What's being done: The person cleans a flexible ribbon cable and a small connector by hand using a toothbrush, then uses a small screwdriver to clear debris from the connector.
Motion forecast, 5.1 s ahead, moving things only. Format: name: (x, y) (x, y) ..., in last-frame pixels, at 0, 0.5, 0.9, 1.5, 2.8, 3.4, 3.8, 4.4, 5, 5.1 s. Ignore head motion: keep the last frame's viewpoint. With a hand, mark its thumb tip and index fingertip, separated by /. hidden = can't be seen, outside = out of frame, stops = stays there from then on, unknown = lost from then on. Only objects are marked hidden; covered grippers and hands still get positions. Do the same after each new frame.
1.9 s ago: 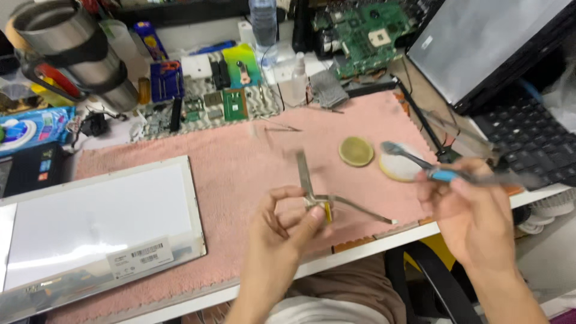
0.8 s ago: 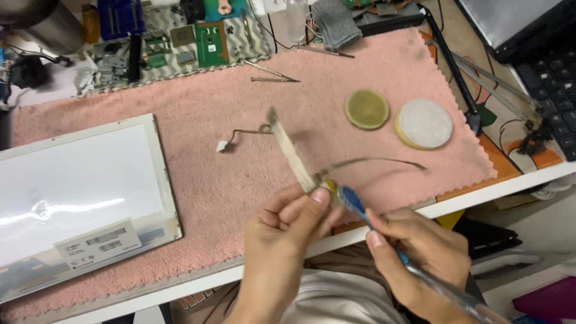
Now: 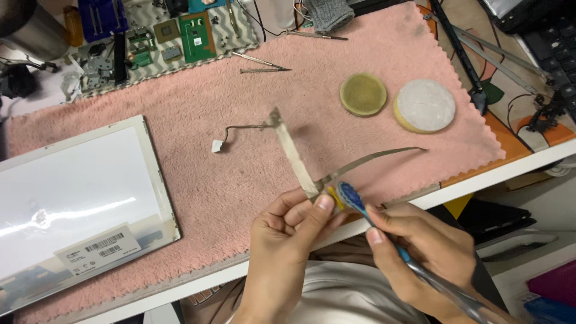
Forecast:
blue and gray toothbrush: (420, 272) (436, 272) (434, 266) (433, 259) (420, 257) (428, 251) (437, 246) (400, 259) (361, 255) (344, 270)
flexible ribbon cable with white connector: (295, 160) (307, 158) (311, 158) (311, 156) (311, 162) (302, 162) (318, 164) (315, 198) (270, 213) (270, 209)
left hand: (327, 204)/(329, 195) (336, 202)/(336, 186) (342, 204)/(341, 179) (344, 203)/(338, 174) (333, 211)/(344, 182) (332, 216)/(333, 181) (350, 234)/(340, 191) (325, 262)/(327, 225) (266, 250)/(272, 243) (264, 252)/(269, 242)
right hand: (376, 229)/(371, 212) (387, 239)/(385, 216) (387, 230)/(382, 209) (388, 228)/(380, 204) (376, 226)/(372, 210) (376, 220)/(368, 206) (379, 230)/(365, 217) (345, 244)/(329, 227) (310, 248)/(296, 227) (296, 268)/(281, 257)

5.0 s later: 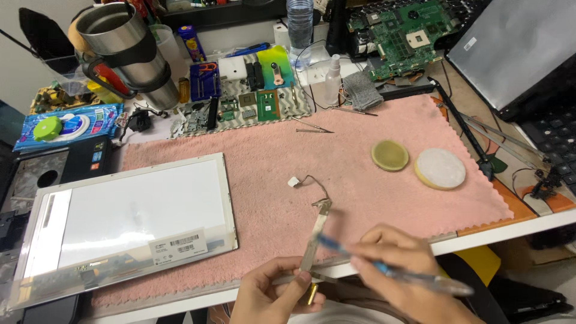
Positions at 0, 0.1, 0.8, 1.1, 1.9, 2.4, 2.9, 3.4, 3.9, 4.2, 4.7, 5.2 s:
blue and gray toothbrush: (394, 273) (380, 286) (382, 240) (377, 238) (388, 220) (378, 195) (362, 177) (401, 181) (417, 207) (420, 207) (422, 210) (416, 210)
flexible ribbon cable with white connector: (313, 241) (314, 237) (308, 249) (307, 249) (287, 248) (321, 199) (321, 195) (271, 269) (267, 271) (335, 229) (331, 230) (322, 240)
left hand: (308, 271)/(312, 269) (307, 273)/(310, 267) (291, 274)/(293, 272) (290, 275)/(292, 276) (345, 238)/(334, 223) (331, 217)/(321, 219) (326, 212)/(317, 215) (336, 183)/(308, 190) (324, 176)/(307, 186) (322, 178)/(308, 192) (316, 178)/(310, 205) (312, 176)/(289, 175)
right hand: (352, 265)/(341, 246) (339, 281)/(328, 270) (348, 234)/(345, 227) (344, 232)/(344, 231) (359, 215)/(354, 212) (348, 191)/(348, 185) (330, 179)/(324, 178) (368, 169)/(362, 173) (383, 192)/(378, 194) (385, 192)/(380, 194) (388, 194)/(383, 195) (382, 194)/(380, 200)

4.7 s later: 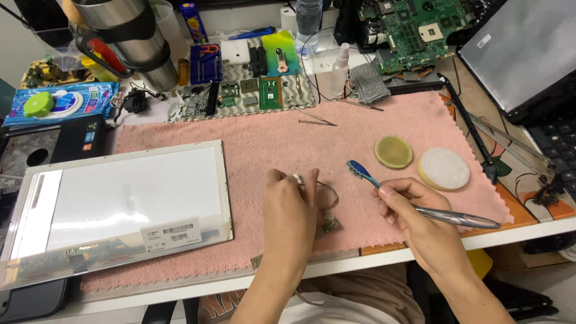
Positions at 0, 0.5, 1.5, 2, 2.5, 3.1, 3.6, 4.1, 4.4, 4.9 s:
blue and gray toothbrush: (419, 210) (413, 209) (426, 249) (418, 255) (417, 261) (446, 247) (425, 252) (433, 259) (436, 249) (438, 238)
flexible ribbon cable with white connector: (326, 225) (316, 234) (264, 257) (274, 250) (270, 257) (269, 257) (269, 254) (269, 251) (273, 254) (274, 267)
left hand: (313, 171)/(306, 199) (309, 169)/(286, 167) (347, 206)/(354, 190) (351, 204)/(358, 194) (348, 213)/(348, 190) (340, 209)/(351, 191) (351, 227)/(362, 214) (350, 232)/(365, 226) (374, 236)/(373, 223) (372, 227)/(373, 226)
right hand: (385, 192)/(381, 193) (380, 192)/(376, 197) (383, 225)/(380, 216) (384, 224)/(383, 212) (379, 233)/(376, 221) (414, 211)/(413, 193) (373, 234)/(375, 216) (371, 244)/(384, 224) (384, 229)/(389, 221) (385, 225)/(383, 239)

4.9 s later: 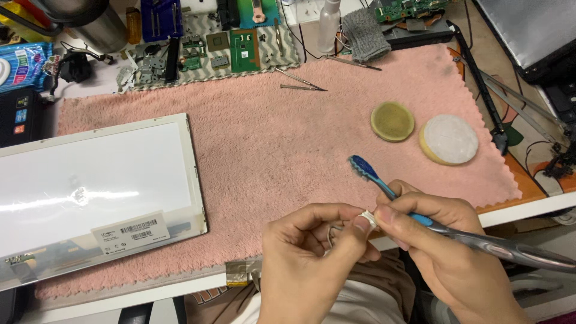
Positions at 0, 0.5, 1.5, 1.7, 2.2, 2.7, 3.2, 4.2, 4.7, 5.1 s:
blue and gray toothbrush: (445, 231) (451, 235) (443, 241) (439, 244) (437, 251) (428, 259) (414, 221) (322, 121) stops
flexible ribbon cable with white connector: (252, 270) (252, 269) (328, 242) (324, 247) (354, 260) (355, 260) (325, 235) (271, 242) (260, 229) (262, 228)
small silver precision screwdriver: (302, 87) (302, 87) (302, 87) (302, 87) (302, 87) (302, 87) (302, 87) (285, 84) (282, 115) (290, 132)
left hand: (368, 220)/(368, 219) (365, 217)/(369, 214) (367, 219)/(365, 202) (362, 216)/(364, 199) (359, 225)/(362, 221) (354, 236)/(355, 234) (323, 212)/(330, 212) (272, 171)/(281, 156) (272, 168)/(272, 164) (273, 171)/(275, 166)
right hand: (383, 215)/(379, 231) (384, 212)/(380, 224) (381, 219)/(376, 218) (378, 223)/(366, 210) (381, 230)/(379, 225) (377, 240)/(375, 234) (376, 199)/(359, 194) (299, 91)/(303, 86) (305, 132)/(311, 122) (308, 149)/(310, 148)

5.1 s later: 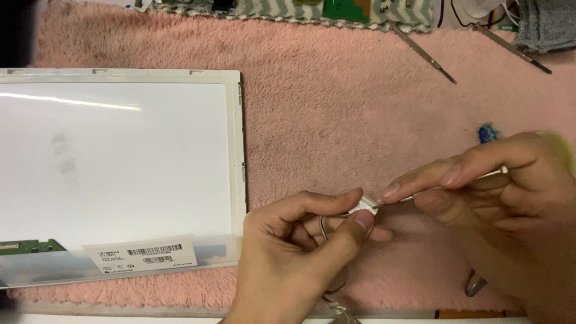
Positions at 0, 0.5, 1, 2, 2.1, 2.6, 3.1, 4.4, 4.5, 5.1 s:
flexible ribbon cable with white connector: (340, 312) (341, 317) (343, 319) outside outside outside outside outside outside outside
small silver precision screwdriver: (441, 187) (442, 195) (442, 200) (432, 215) (442, 204) (445, 210) (431, 225) (468, 210) (467, 212) (446, 213)
left hand: (366, 216)/(369, 208) (366, 217)/(367, 206) (368, 217)/(368, 204) (362, 215)/(363, 206) (363, 216)/(363, 209) (360, 214)/(362, 203) (360, 217)/(358, 203) (367, 221)/(370, 206) (365, 222)/(368, 205) (361, 218)/(366, 203)
right hand: (423, 190)/(436, 198) (417, 196)/(434, 206) (418, 195)/(441, 198) (493, 234)/(433, 210) (448, 204)/(392, 205) (457, 210)/(397, 207) (466, 252)/(416, 219) (421, 202)/(416, 223) (433, 217)/(423, 218) (436, 229)/(419, 218)

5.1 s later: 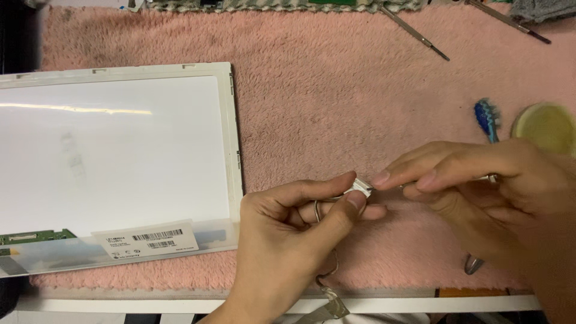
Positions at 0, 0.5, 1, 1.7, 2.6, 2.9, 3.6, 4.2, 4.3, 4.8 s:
small silver precision screwdriver: (432, 183) (431, 183) (429, 178) (417, 163) (434, 166) (431, 169) (415, 160) (403, 161) (401, 167) (438, 138)
left hand: (357, 197)/(362, 184) (355, 197)/(362, 184) (358, 199)/(365, 186) (375, 211)/(385, 200) (360, 202)/(366, 180) (360, 202)/(366, 181) (369, 205)/(376, 191) (376, 214)/(385, 204) (368, 206)/(378, 192) (371, 216)/(368, 176)
right hand: (434, 206)/(415, 195) (444, 208)/(418, 192) (419, 190)/(406, 192) (404, 177)/(394, 157) (412, 175)/(426, 157) (408, 177)/(415, 163) (397, 175)/(398, 148) (392, 178)/(368, 140) (396, 184)/(357, 146) (427, 143)/(403, 130)

